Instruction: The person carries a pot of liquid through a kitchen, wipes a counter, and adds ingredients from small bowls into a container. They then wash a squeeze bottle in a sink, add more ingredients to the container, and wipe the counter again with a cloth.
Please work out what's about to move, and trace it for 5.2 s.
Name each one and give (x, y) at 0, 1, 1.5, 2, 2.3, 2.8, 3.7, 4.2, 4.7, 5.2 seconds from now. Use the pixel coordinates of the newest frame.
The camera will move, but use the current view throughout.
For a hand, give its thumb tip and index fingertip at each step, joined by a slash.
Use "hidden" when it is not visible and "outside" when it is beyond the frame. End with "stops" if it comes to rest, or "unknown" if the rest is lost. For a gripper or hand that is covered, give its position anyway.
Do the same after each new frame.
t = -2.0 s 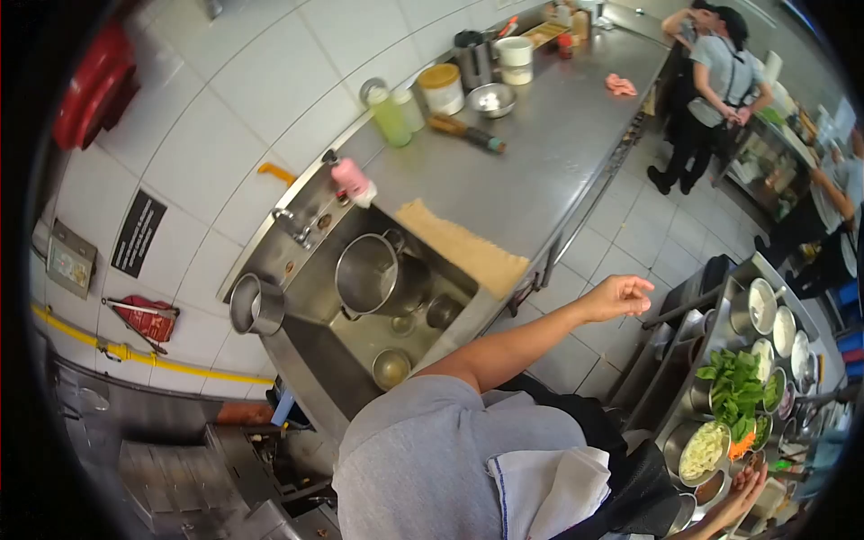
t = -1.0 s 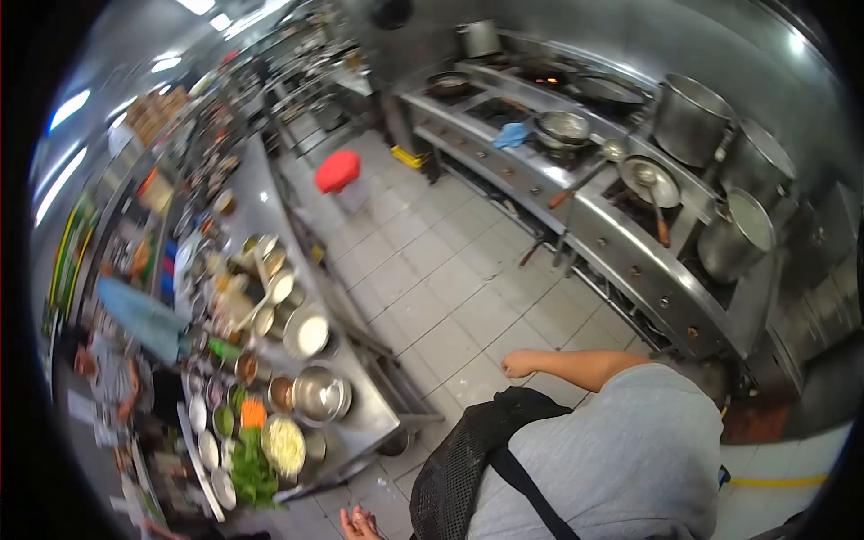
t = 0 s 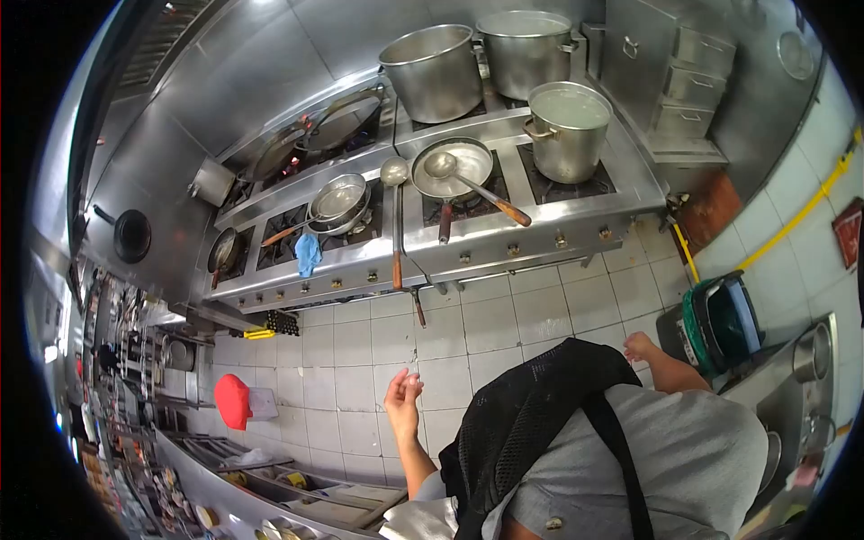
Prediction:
steel stockpot with brass handles: (567, 131) (567, 131) (567, 131) (567, 131) (565, 129) (565, 129) (566, 125) (586, 169) (607, 319) (600, 467)
left hand: (412, 377)/(407, 369) (440, 280)/(437, 277) (508, 187)/(512, 187) (534, 146)/(535, 151) (519, 122)/(531, 125) (516, 119)/(528, 125) (523, 127)/(535, 137) (566, 208)/(579, 215) (632, 407)/(643, 399) (662, 511)/(664, 494)
right hand: (624, 341)/(623, 344) (630, 296)/(628, 297) (647, 154)/(642, 158) (621, 91)/(615, 97) (595, 90)/(590, 97) (593, 92)/(586, 97) (579, 82)/(578, 88) (573, 104)/(576, 116) (552, 245)/(565, 259) (518, 479)/(540, 474)

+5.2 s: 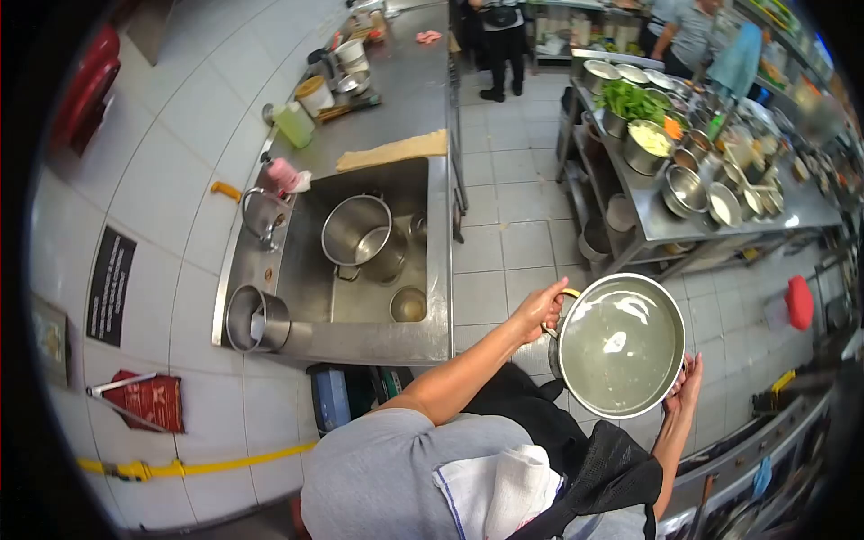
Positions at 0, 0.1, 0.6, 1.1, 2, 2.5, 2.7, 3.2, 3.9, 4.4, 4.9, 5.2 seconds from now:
steel stockpot with brass handles: (618, 346) (615, 314) (561, 188) (498, 85) (396, 78) (394, 80) (394, 80) (394, 80) (395, 75) stops
left hand: (565, 275)/(559, 296) (551, 252)/(549, 274) (489, 155)/(493, 171) (423, 80)/(437, 88) (338, 84)/(350, 89) (376, 168)/(388, 173) (386, 217)/(395, 222) (373, 215)/(378, 217) (351, 88)/(353, 96) (355, 75)/(357, 82) (360, 74)/(362, 79) (361, 74)/(363, 78)
right hand: (701, 348)/(685, 352) (697, 308)/(681, 313) (626, 158)/(615, 166) (541, 44)/(532, 51) (420, 36)/(415, 45) (430, 36)/(427, 47) (455, 42)/(452, 52) (469, 34)/(466, 43) (419, 40)/(416, 44) stops

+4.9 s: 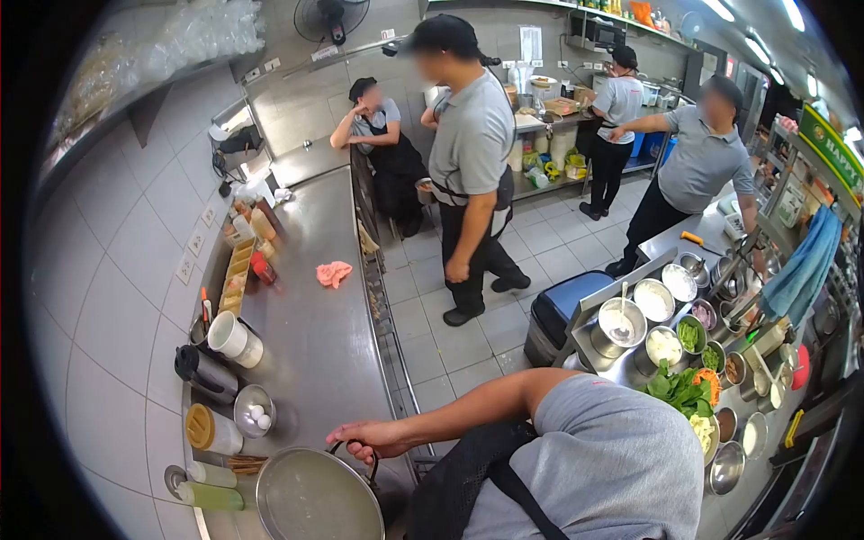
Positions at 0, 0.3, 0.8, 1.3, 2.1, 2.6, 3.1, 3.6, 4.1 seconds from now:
steel stockpot with brass handles: (324, 501) (323, 492) (323, 509) (298, 435) (457, 200) (513, 171) (555, 164) (589, 163) (608, 180)
left hand: (279, 527)/(282, 515) (279, 521)/(282, 510) outside (218, 480)/(222, 474) (397, 184)/(402, 185) (480, 143)/(483, 146) (534, 134)/(535, 137) (579, 133)/(580, 137) (604, 154)/(605, 159)
right hand: (338, 433)/(327, 440) (338, 432)/(327, 437) (327, 429)/(321, 439) (328, 331)/(325, 348) (508, 165)/(501, 169) (560, 162)/(554, 162) (594, 164)/(589, 163) (618, 165)/(615, 165) (634, 186)/(630, 186)

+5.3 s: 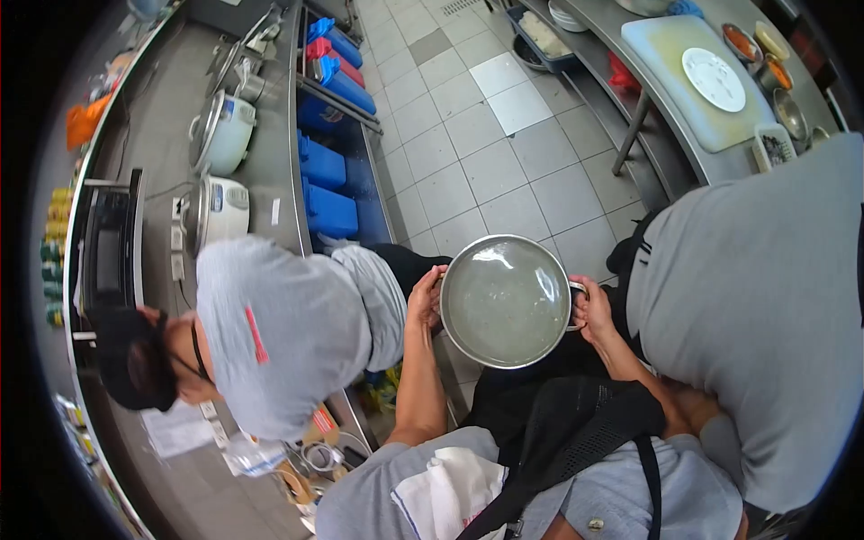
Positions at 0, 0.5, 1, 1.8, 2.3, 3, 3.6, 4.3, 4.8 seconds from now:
steel stockpot with brass handles: (505, 301) (450, 143) (393, 24) outside outside outside outside outside outside
left hand: (436, 265)/(447, 268) (392, 122)/(403, 124) (344, 31)/(353, 31) outside outside outside outside outside outside
right hand: (586, 275)/(571, 278) (529, 109)/(512, 119) outside outside outside outside outside outside outside

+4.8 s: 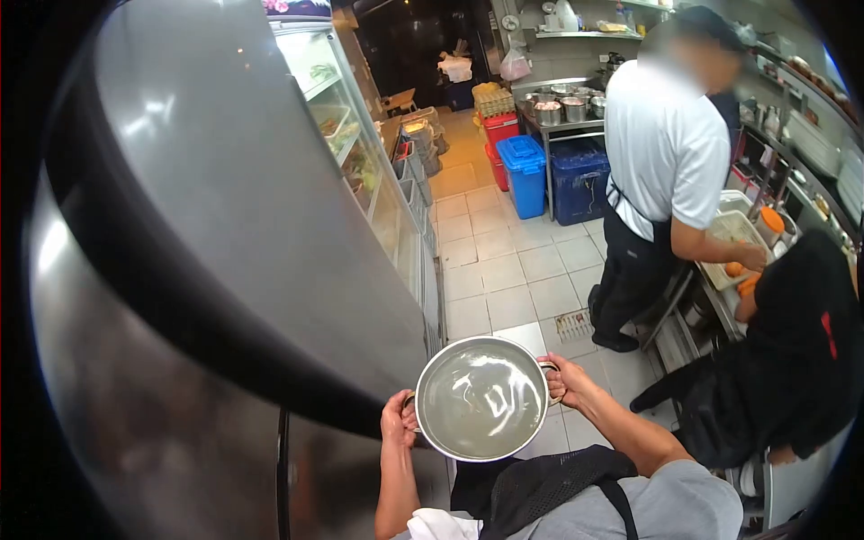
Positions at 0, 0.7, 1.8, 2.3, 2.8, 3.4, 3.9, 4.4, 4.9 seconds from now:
steel stockpot with brass handles: (481, 398) (473, 216) (558, 135) (610, 124) (663, 122) (715, 132) (747, 145) (770, 156) (795, 170)
left hand: (401, 388)/(409, 391) (429, 203)/(434, 206) (540, 117)/(541, 119) (598, 104)/(600, 106) (655, 102)/(656, 105) (709, 113)/(709, 114) (744, 126)/(745, 128) (770, 140)/(771, 142) (802, 156)/(802, 159)
right hand: (551, 349)/(539, 357) (516, 192)/(510, 196) (589, 135)/(585, 134) (634, 127)/(631, 126) (686, 127)/(682, 126) (736, 140)/(733, 138) (765, 154)/(762, 152) (783, 167)/(781, 166) (801, 176)/(801, 175)

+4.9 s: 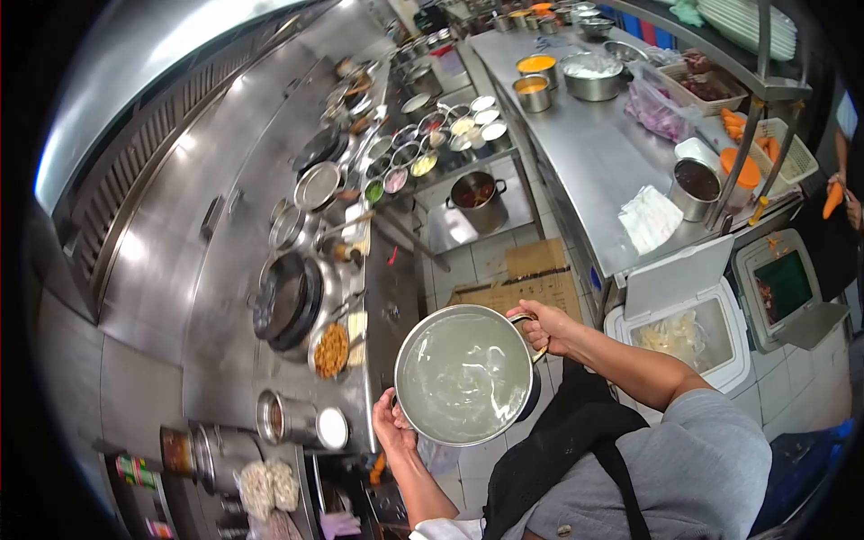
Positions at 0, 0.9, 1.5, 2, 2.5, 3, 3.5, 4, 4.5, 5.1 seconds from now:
steel stockpot with brass handles: (464, 374) (537, 115) (581, 85) (586, 91) stops
white wiping cloth: (649, 219) (649, 219) (649, 219) (649, 219) (649, 205) (596, 192) (531, 129) (545, 155) (640, 210) (638, 172)
left hand: (383, 393)/(393, 388) (475, 89)/(487, 88) (548, 49)/(558, 54) (562, 58)/(568, 63) (522, 126)/(523, 125) (493, 204)/(491, 208) (430, 248)/(430, 252) (442, 209)/(446, 208) (497, 193)/(503, 192) (512, 236)/(517, 230)
right hand: (524, 301)/(509, 312) (604, 96)/(593, 98) (630, 87)/(622, 87) (636, 91)/(627, 90) (644, 186)/(652, 181) (581, 195)/(598, 176) (532, 139)/(527, 127) (550, 172)/(544, 155) (620, 222)/(642, 215) (575, 157)/(576, 156)

